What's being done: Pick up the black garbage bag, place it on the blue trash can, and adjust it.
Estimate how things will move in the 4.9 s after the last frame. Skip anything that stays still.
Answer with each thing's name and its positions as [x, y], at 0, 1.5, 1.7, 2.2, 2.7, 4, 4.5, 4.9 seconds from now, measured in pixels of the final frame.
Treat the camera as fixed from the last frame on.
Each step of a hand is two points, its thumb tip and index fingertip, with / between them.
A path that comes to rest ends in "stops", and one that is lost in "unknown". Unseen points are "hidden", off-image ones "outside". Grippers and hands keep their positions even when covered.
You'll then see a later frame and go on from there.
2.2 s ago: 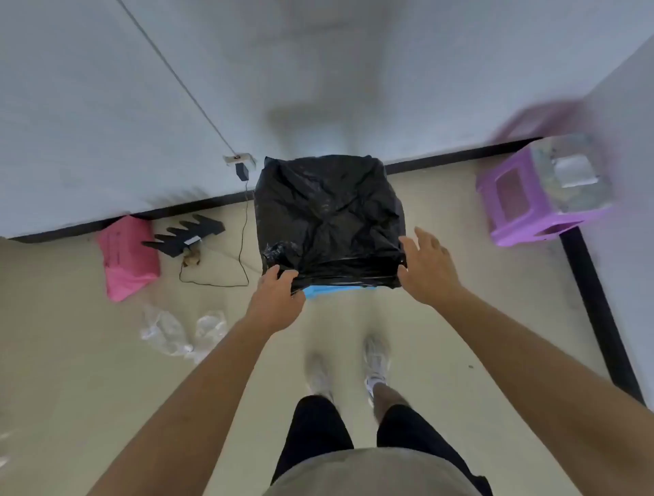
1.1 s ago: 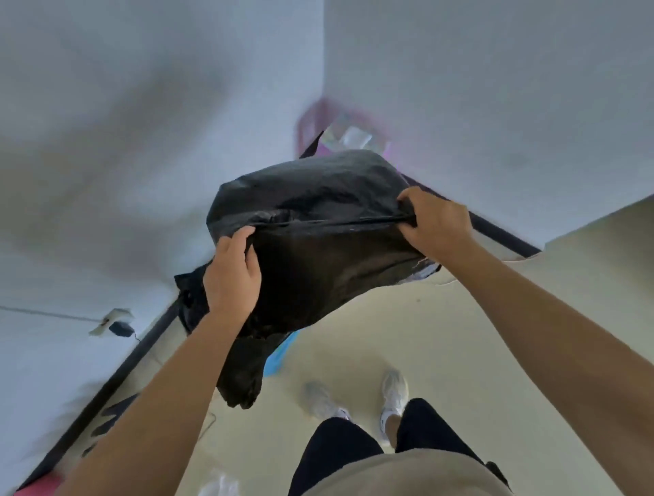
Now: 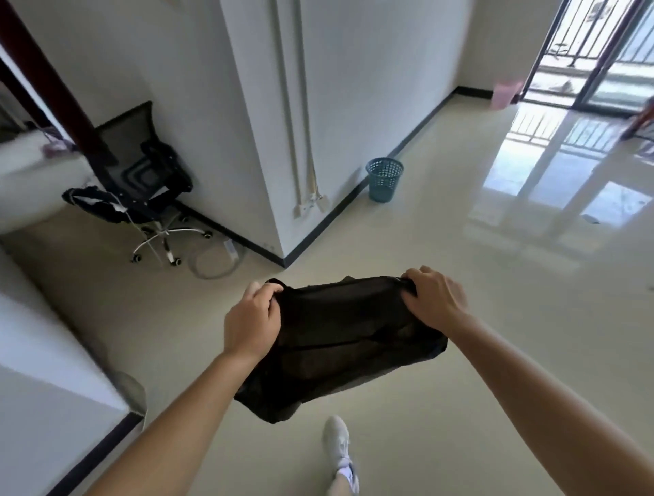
black garbage bag: [337, 337] [444, 97] [444, 79] [427, 84] [408, 115] [384, 164] [390, 171] [386, 170]
left hand: [271, 301]/[278, 292] [418, 86]/[413, 78] [418, 74]/[414, 64] [401, 89]/[398, 77] [387, 118]/[384, 109] [376, 160]/[375, 155] [380, 171]/[373, 165] [375, 170]/[374, 161]
right hand: [402, 285]/[401, 278] [470, 72]/[473, 78] [467, 57]/[471, 63] [433, 71]/[439, 75] [422, 104]/[420, 107] [395, 162]/[384, 154] [392, 161]/[388, 161] [392, 165]/[390, 163]

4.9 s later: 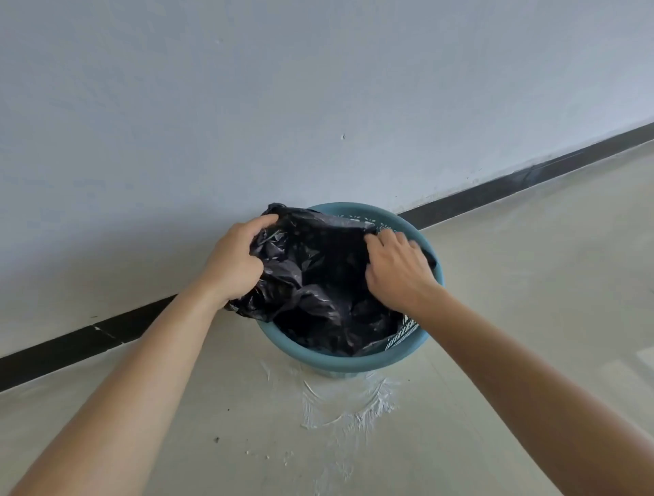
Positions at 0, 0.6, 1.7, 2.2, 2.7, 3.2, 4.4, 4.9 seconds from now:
black garbage bag: [325, 278] [338, 286] [334, 269] [324, 254] [332, 266] [329, 269] [333, 267] [342, 281]
left hand: [246, 262]/[274, 211] [277, 229]/[271, 259] [267, 265]/[258, 261] [361, 294]/[335, 302] [380, 342]/[399, 328] [360, 359]/[372, 359] [256, 320]/[260, 323] [292, 316]/[273, 256]
right hand: [374, 263]/[374, 246] [387, 223]/[377, 201] [395, 229]/[421, 220] [401, 229]/[407, 229] [427, 274]/[426, 271] [408, 276]/[402, 273] [312, 353]/[342, 363] [416, 299]/[415, 262]

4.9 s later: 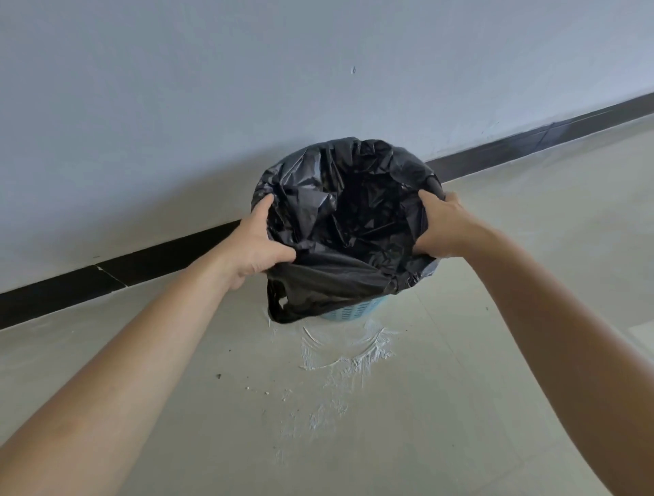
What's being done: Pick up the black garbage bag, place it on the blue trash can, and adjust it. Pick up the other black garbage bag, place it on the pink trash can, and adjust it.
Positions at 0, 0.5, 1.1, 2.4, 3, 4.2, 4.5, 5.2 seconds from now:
black garbage bag: [345, 225] [346, 230] [336, 211] stops
left hand: [293, 255]/[276, 196] [351, 245]/[336, 197] [289, 179]/[261, 154] outside unknown
right hand: [420, 244]/[422, 208] [358, 244]/[368, 184] [422, 178]/[419, 145] outside unknown

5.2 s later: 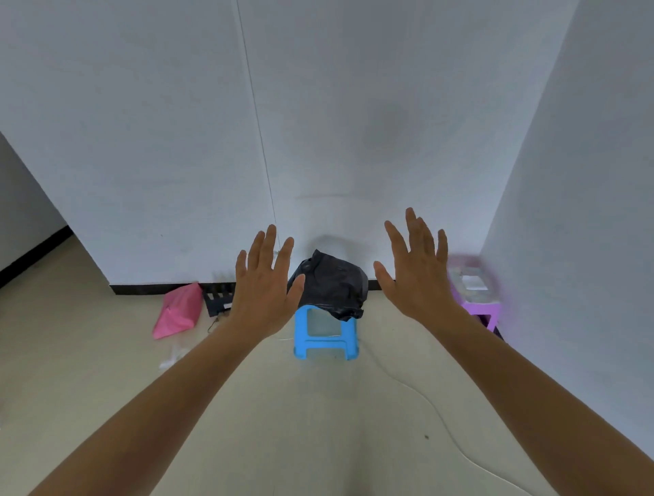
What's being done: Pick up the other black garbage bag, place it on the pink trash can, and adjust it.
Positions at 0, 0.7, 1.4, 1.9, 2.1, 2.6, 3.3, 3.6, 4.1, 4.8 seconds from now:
black garbage bag: [331, 284] [331, 284] [331, 284] [326, 264] [326, 241] [338, 208] [525, 451] outside hidden hidden
left hand: [299, 277]/[287, 246] [284, 227]/[280, 213] [305, 306]/[307, 295] [309, 254]/[314, 245] [318, 219]/[323, 210] [351, 196]/[362, 192] outside unknown
right hand: [380, 266]/[391, 229] [337, 225]/[344, 202] [346, 306]/[350, 293] [331, 268]/[347, 262] [323, 247]/[340, 240] [332, 238]/[342, 238] outside outside unknown

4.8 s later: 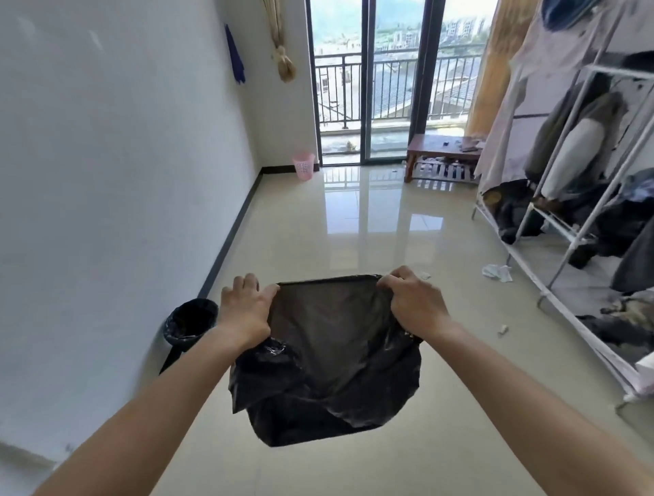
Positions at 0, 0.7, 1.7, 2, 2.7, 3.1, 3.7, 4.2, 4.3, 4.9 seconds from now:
black garbage bag: [329, 358] [290, 154] [295, 117] [297, 107] [295, 98] [292, 100] [299, 114] [301, 150] [300, 154] [302, 160]
left hand: [262, 318]/[276, 283] [271, 163]/[264, 131] [277, 115]/[278, 110] [283, 104]/[283, 101] [283, 99]/[281, 90] [280, 101]/[281, 94] [291, 118]/[289, 110] [294, 152]/[291, 145] [294, 155]/[290, 148] [294, 156]/[296, 154]
right hand: [401, 292]/[379, 283] [326, 156]/[322, 135] [310, 110]/[307, 101] [312, 102]/[310, 92] [306, 94]/[304, 86] [302, 97]/[302, 90] [307, 117]/[308, 106] [306, 154]/[307, 145] [306, 158]/[306, 149] [304, 160]/[306, 162]

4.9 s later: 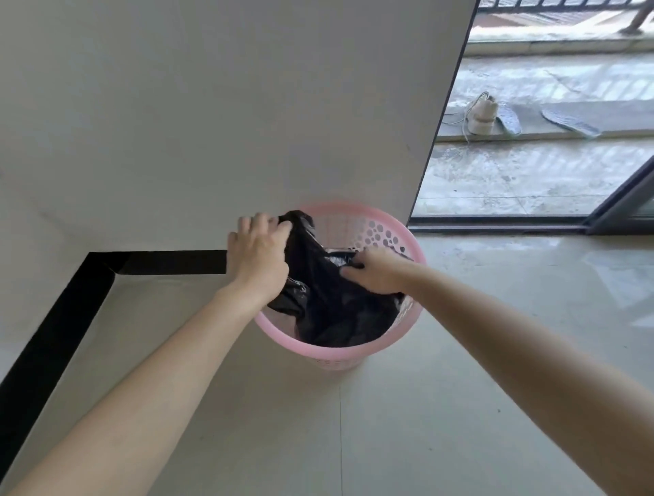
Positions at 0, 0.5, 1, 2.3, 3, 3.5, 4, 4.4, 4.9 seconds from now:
black garbage bag: [329, 291] [391, 341] [424, 322] [336, 285] [335, 264] [339, 268] [326, 272] [336, 253] [332, 270]
left hand: [263, 256]/[282, 228] [324, 294]/[341, 249] [337, 276]/[342, 254] [261, 259]/[239, 253] [388, 300]/[357, 326] [382, 317]/[350, 321] [373, 328]/[349, 345] [399, 283]/[381, 285] [351, 337]/[332, 339]
right hand: [342, 270]/[358, 279] [425, 328]/[416, 326] [454, 256]/[500, 266] [410, 244]/[407, 246] [432, 253]/[420, 262] [444, 278]/[419, 290] [416, 273]/[407, 277] [431, 265]/[416, 282] [420, 283]/[411, 311]

